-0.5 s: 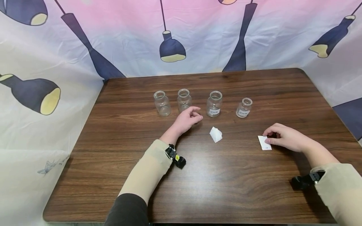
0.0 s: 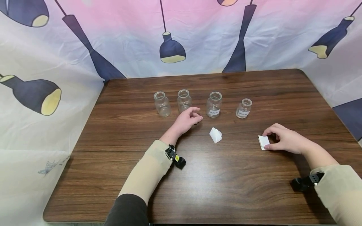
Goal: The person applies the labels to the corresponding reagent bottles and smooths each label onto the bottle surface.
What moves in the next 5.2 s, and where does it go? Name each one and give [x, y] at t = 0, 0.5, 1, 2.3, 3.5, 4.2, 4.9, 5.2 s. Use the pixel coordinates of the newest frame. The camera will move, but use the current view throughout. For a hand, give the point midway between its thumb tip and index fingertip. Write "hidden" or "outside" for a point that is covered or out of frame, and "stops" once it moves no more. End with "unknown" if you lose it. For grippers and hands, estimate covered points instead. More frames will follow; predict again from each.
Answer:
white printed adhesive label: [264, 141] [262, 137] [258, 135] [227, 124] [210, 117] [208, 117] stops
left hand: [196, 114] [197, 114] [197, 114] [196, 113] [204, 118] [199, 117] stops
right hand: [260, 142] [259, 139] [254, 137] [224, 126] [208, 119] stops

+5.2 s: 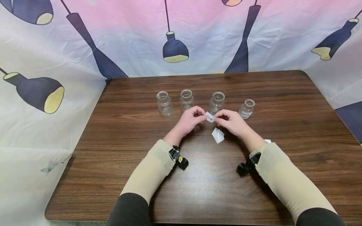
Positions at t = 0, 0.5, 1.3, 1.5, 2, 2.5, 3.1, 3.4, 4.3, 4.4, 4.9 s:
left hand: [201, 116] [200, 116] [201, 117] [201, 117] [202, 117] [205, 118] [206, 118] [204, 117] [198, 116] [197, 116] [194, 115]

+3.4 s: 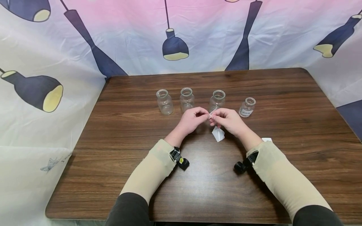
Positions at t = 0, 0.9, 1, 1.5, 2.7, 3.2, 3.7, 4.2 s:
white printed adhesive label: [210, 116] [206, 114] [205, 114] [203, 114] [201, 113] [199, 113] stops
white label backing paper: hidden [212, 115] [212, 116] [213, 116] [214, 132] [208, 134] stops
left hand: [204, 115] [198, 114] [197, 114] [194, 114] [191, 113] [189, 114] stops
right hand: [208, 118] [211, 117] [213, 117] [215, 119] [216, 130] [217, 129] [215, 125] [210, 121]

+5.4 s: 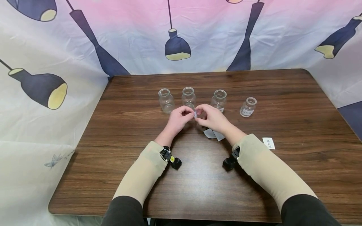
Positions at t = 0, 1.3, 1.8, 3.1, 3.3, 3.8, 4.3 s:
white printed adhesive label: [196, 115] [195, 112] [193, 110] [190, 109] stops
left hand: [190, 113] [185, 111] [184, 110] [181, 107] stops

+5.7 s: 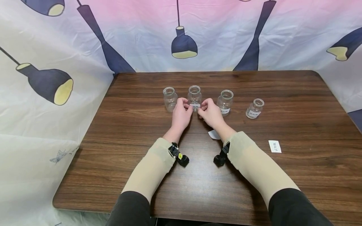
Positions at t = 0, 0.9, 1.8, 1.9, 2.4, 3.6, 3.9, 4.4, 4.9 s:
right hand: [196, 107] [196, 103] [196, 105] [196, 105] [196, 103] [195, 106] [195, 107] [197, 112] [203, 115]

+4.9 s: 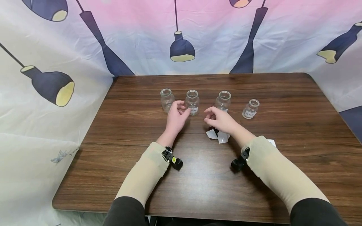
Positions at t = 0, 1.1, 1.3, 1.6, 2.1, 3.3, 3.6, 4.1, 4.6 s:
right hand: [201, 116] [225, 123] [229, 124] [236, 123] [247, 125] [261, 136] [262, 138] stops

